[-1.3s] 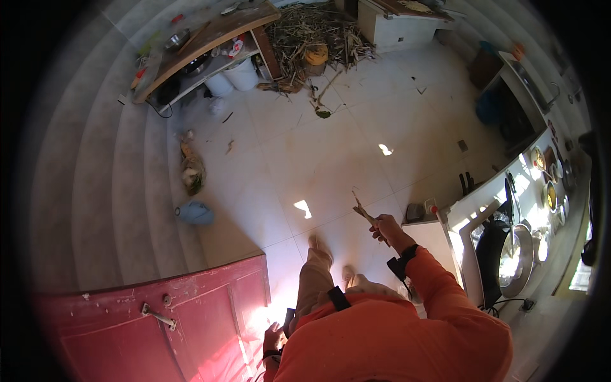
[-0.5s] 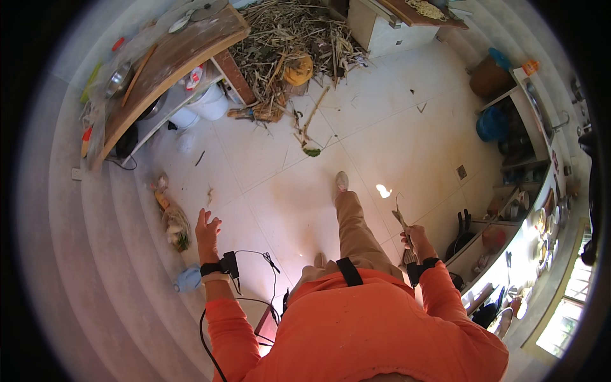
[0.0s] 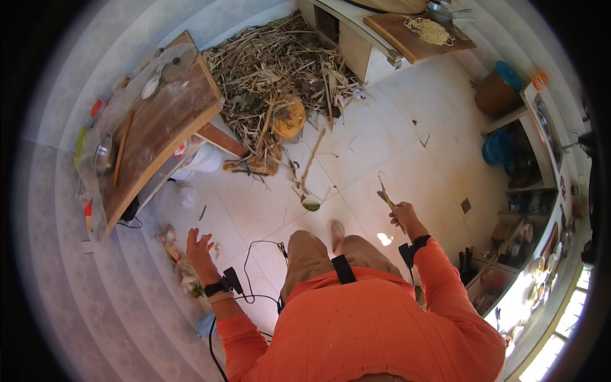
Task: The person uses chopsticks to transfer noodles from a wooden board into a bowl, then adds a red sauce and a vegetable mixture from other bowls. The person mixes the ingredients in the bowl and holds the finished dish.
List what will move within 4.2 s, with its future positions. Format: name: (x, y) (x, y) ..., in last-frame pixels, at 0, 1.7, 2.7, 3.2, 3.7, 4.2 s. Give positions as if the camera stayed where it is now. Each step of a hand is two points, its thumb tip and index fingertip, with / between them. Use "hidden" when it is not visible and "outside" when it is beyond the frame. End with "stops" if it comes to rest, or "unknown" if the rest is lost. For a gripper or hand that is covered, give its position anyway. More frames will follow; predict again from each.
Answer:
dry wooden stick: (390, 202) (388, 133) hidden hidden hidden hidden
left hand: (205, 239)/(193, 231) (254, 22)/(253, 20) (389, 16)/(383, 14) (493, 83)/(492, 80) (520, 118)/(518, 116) (536, 138)/(533, 133)
right hand: (394, 207)/(392, 209) (390, 136)/(386, 139) (441, 138)/(441, 141) (445, 213)/(442, 220) (506, 248)/(503, 253) (532, 292)/(521, 305)

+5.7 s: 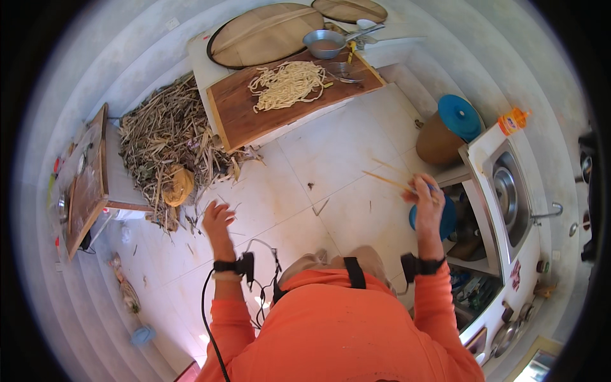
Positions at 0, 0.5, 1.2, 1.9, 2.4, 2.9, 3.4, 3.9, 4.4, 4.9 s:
pair of wooden chopsticks with blue ends: (397, 179) (331, 68) (314, 62) (298, 61) (327, 63) (319, 59) (302, 63) (283, 81) (316, 51) (289, 66)
pile of plain noodles: (288, 84) (288, 84) (277, 88) (275, 79) (282, 84) (281, 84) (279, 84) (271, 95) stops
left hand: (224, 210)/(217, 201) (207, 282)/(201, 287) (221, 258)/(215, 265) (231, 272)/(225, 278) (239, 264)/(231, 271) (245, 268)/(237, 275) (248, 269)/(241, 276) (256, 274)/(248, 282) (266, 284)/(259, 292) (263, 279)/(256, 287)
right hand: (421, 179)/(415, 176) (331, 63)/(329, 63) (315, 51)/(314, 55) (304, 49)/(300, 54) (330, 49)/(329, 54) (327, 44)/(326, 49) (300, 56)/(298, 59) (288, 69)/(285, 73) (321, 37)/(320, 41) (288, 57)/(288, 61)

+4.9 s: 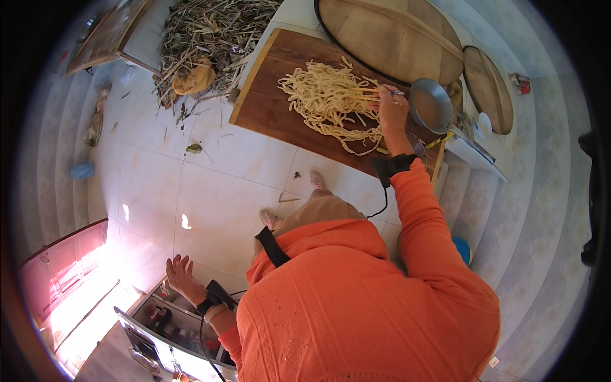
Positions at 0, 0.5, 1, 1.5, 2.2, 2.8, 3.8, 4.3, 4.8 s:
pair of wooden chopsticks with blue ends: (372, 94) (358, 85) (386, 74) (379, 107) (370, 132) (374, 126) (392, 96) (406, 117) (405, 129)
left hand: (177, 262)/(170, 257) (182, 273)/(176, 268) (182, 269)/(175, 264) (179, 260)/(172, 254) (173, 245)/(166, 240) (175, 241)/(169, 235) stops
right hand: (381, 87)/(377, 89) (374, 75)/(367, 77) (399, 67)/(395, 67) (392, 96)/(387, 96) (384, 122)/(379, 122) (387, 123)/(381, 122) (407, 89)/(402, 89) (420, 111)/(415, 111) (420, 117)/(415, 118)

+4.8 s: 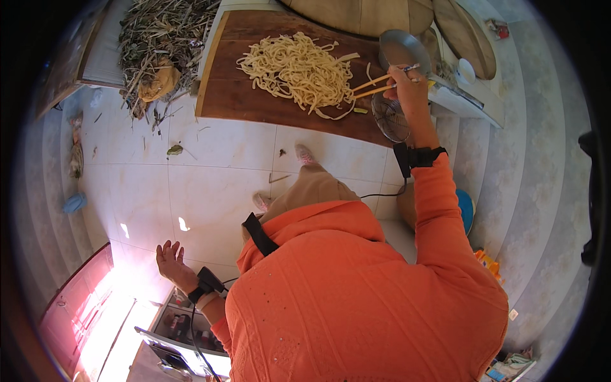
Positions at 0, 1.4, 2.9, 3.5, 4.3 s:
pair of wooden chopsticks with blue ends: (380, 84) (343, 56) (321, 61) (213, 128) (209, 367)
left hand: (167, 249)/(160, 244) (178, 266)/(171, 262) (183, 270)/(177, 267) (204, 283)/(199, 283) (288, 352)/(291, 352)
right hand: (393, 68)/(388, 70) (353, 46)/(349, 46) (352, 51)/(343, 54) (222, 95)/(221, 102) (193, 367)/(197, 366)

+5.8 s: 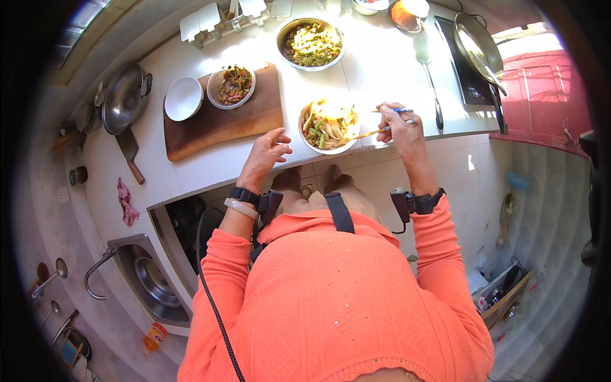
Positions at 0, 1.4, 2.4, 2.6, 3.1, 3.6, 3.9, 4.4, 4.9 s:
pair of wooden chopsticks with blue ends: (376, 124) (384, 142) (405, 130) (394, 139) (391, 131) (397, 138) (395, 132) (392, 126) (390, 138)
white bowl of noodles and vegetables: (328, 125) (355, 113) stops
left hand: (286, 145)/(283, 130) (330, 123)/(332, 124) (298, 102)/(301, 90) (299, 99)/(302, 87) (290, 92)/(291, 82) (258, 91)/(259, 81) (222, 70)/(225, 59) (277, 77)/(279, 65) (319, 113)/(323, 109)
right hand: (387, 108)/(380, 111) (398, 136)/(389, 136) (422, 127)/(413, 125) (410, 134)/(400, 134) (400, 125)/(393, 125) (416, 132)/(407, 132) (405, 124)/(396, 125) (402, 120)/(394, 121) (400, 146)/(403, 132)

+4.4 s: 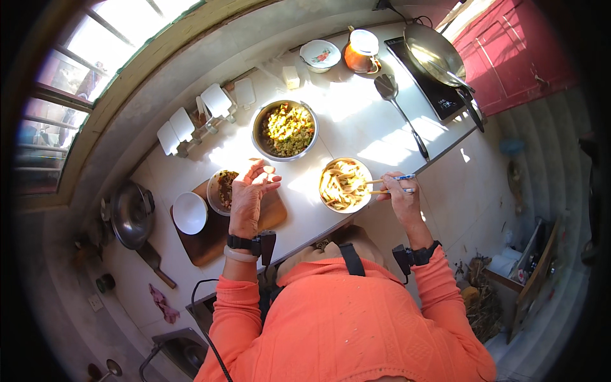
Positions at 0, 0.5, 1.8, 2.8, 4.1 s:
pair of wooden chopsticks with blue ends: (382, 186) (383, 189) (369, 189) (350, 192) (361, 173)
white bowl of noodles and vegetables: (346, 185) (346, 185) (344, 186) (321, 200) (330, 176)
enamel bowl of red chili sauce: (320, 59) (320, 59) (336, 90) (367, 140) (367, 140)
white enamel lid with red flower: (320, 53) (320, 53) (337, 85) (401, 145) (362, 194)
left hand: (267, 177)/(265, 162) (314, 191)/(316, 184) (322, 217)/(319, 204) (302, 219)/(302, 205) (306, 193)/(309, 182)
right hand: (389, 178)/(382, 180) (395, 193)/(393, 178) (349, 96)/(351, 95) (413, 155)/(411, 157) (359, 153)/(359, 155)

